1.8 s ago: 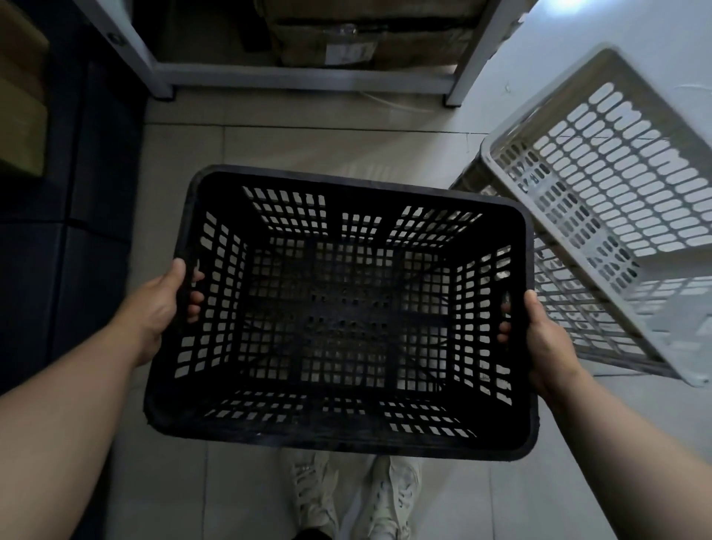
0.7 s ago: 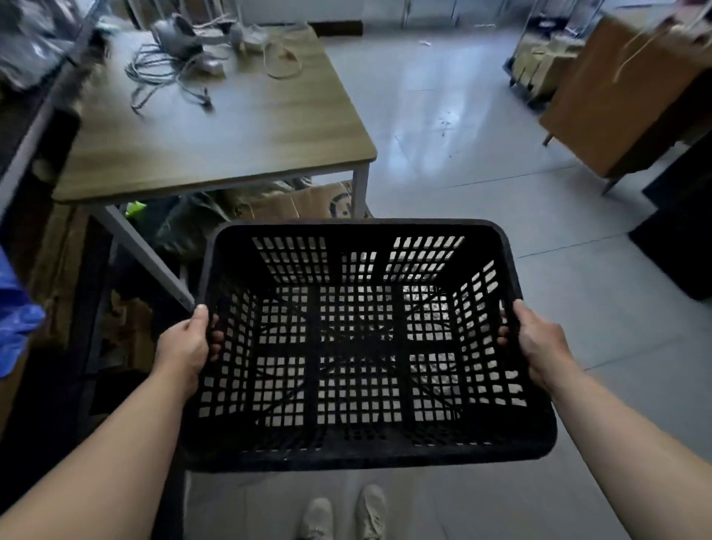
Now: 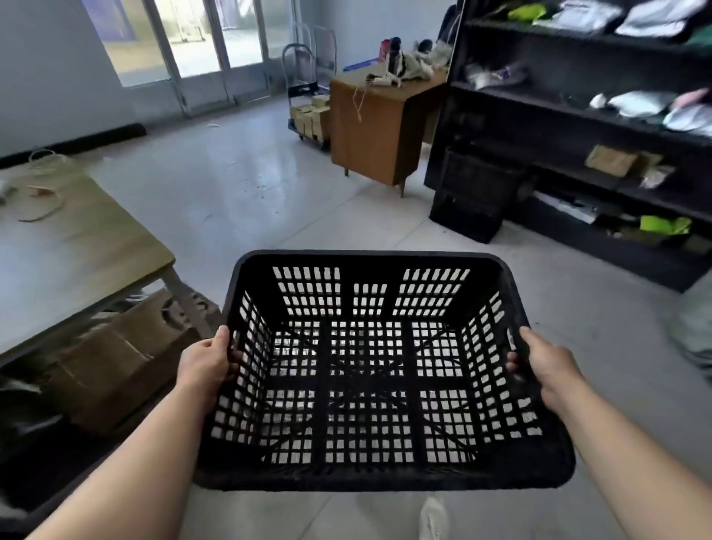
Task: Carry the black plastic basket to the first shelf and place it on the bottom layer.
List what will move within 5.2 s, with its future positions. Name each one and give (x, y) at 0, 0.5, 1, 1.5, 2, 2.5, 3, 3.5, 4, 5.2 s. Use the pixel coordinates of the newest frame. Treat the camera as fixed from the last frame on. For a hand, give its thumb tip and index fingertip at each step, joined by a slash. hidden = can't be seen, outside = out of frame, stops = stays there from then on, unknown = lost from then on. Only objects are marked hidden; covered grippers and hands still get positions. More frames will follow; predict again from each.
black plastic basket: (376, 373) (498, 261) (500, 184) (502, 143) (503, 113) (494, 92) (504, 91) (507, 98) (505, 103) (505, 95)
left hand: (225, 325)/(240, 348) (375, 229)/(385, 246) (413, 157)/(419, 169) (433, 119)/(436, 131) (443, 99)/(447, 107) (448, 78)/(450, 86) (464, 82)/(465, 88) (471, 93)/(470, 98) (471, 99)/(471, 103) (482, 111)/(479, 116)
right hand: (519, 328)/(510, 337) (614, 240)/(603, 248) (595, 182)/(584, 192) (582, 145)/(572, 155) (568, 112)/(562, 120) (552, 100)/(548, 107) (555, 104)/(549, 107) (555, 111)/(550, 116) (552, 119)/(547, 125) (517, 104)/(518, 128)

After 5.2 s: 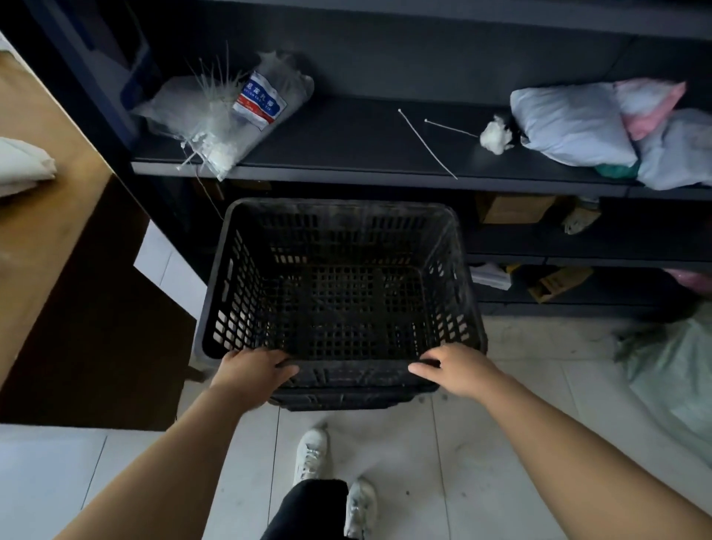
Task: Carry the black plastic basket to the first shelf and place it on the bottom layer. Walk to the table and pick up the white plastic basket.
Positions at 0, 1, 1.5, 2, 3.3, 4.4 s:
black plastic basket: (343, 298) (344, 311) (346, 304) (347, 304) (391, 321) hidden
left hand: (295, 362)/(292, 356) (294, 373)/(287, 365) (295, 372)/(286, 364) (295, 373)/(287, 365) (641, 453)/(604, 445) unknown
right hand: (411, 363)/(417, 357) (419, 380)/(429, 372) (412, 371)/(419, 367) (415, 374)/(416, 366) outside unknown

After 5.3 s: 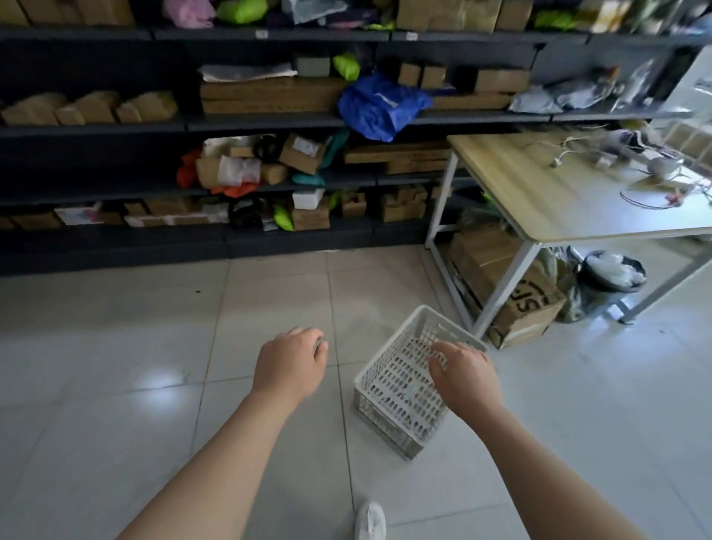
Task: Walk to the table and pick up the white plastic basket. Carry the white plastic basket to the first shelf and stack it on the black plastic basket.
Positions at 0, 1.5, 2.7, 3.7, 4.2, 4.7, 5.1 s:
white plastic basket: (412, 379) (412, 379) (420, 369) (414, 384) (421, 369) (454, 345) (467, 335)
left hand: (323, 338)/(321, 334) (428, 237)/(430, 242) (446, 327)/(458, 324) (457, 333)/(457, 336) (465, 313)/(463, 315) (504, 261)/(495, 263) (522, 229)/(520, 239)
right hand: (432, 357)/(430, 345) (435, 285)/(441, 291) (420, 366)/(423, 374) (396, 415)/(391, 414) (406, 408)/(400, 408) (446, 392)/(431, 386) (454, 381)/(434, 373)

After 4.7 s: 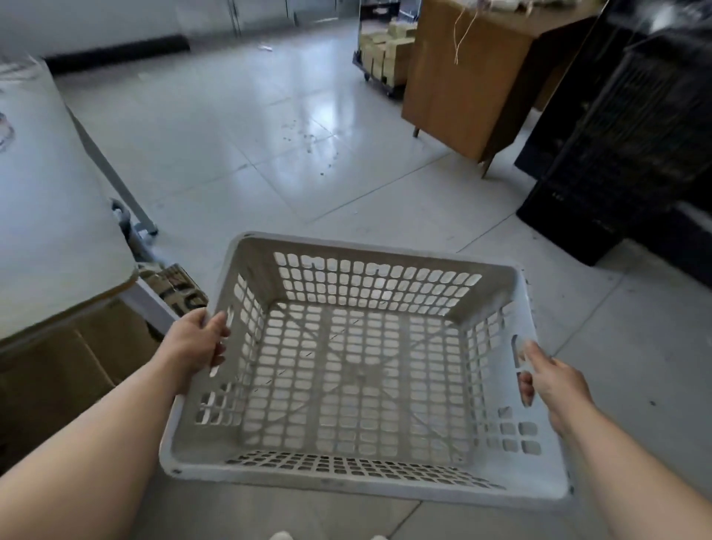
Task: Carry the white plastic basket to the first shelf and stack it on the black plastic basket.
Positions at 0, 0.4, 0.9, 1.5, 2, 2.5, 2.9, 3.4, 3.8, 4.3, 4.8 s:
white plastic basket: (365, 370) (437, 336) (505, 227) (571, 101) (670, 44) outside outside outside outside outside outside
left hand: (226, 311)/(228, 327) (239, 251)/(238, 263) (348, 99)/(348, 124) outside outside outside outside outside outside outside outside
right hand: (522, 339)/(518, 363) (701, 283)/(688, 319) outside outside outside outside outside outside outside outside outside

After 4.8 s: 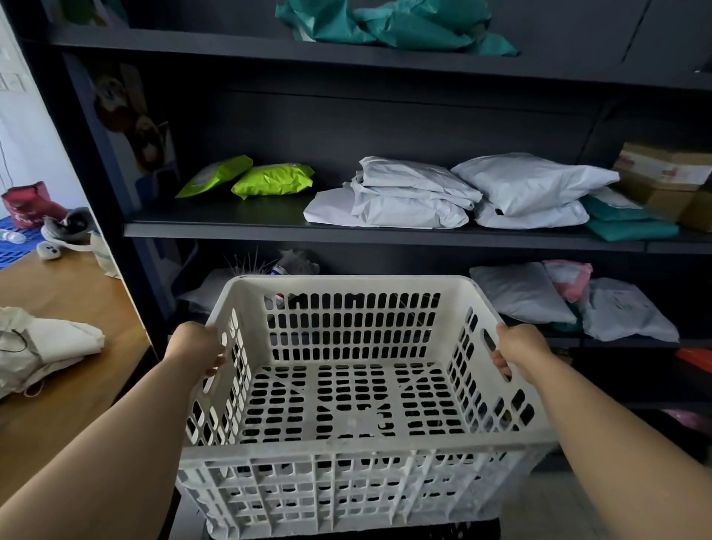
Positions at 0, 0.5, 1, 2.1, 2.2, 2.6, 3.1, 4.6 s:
white plastic basket: (358, 403) (356, 403) (359, 426) (343, 456) (342, 456) (340, 460) (367, 462) (367, 444)
left hand: (211, 335)/(224, 343) (217, 330)/(210, 346) (297, 464)/(267, 454) (271, 463)/(225, 472) (270, 469)/(223, 477) (262, 489)/(228, 487) (283, 503)/(252, 492) (280, 460)/(264, 455)
right hand: (502, 325)/(499, 350) (481, 329)/(490, 325) (437, 445)/(482, 454) (432, 480)/(489, 486) (436, 490)/(490, 494) (424, 487)/(475, 481) (444, 481)/(493, 481) (440, 477)/(480, 478)

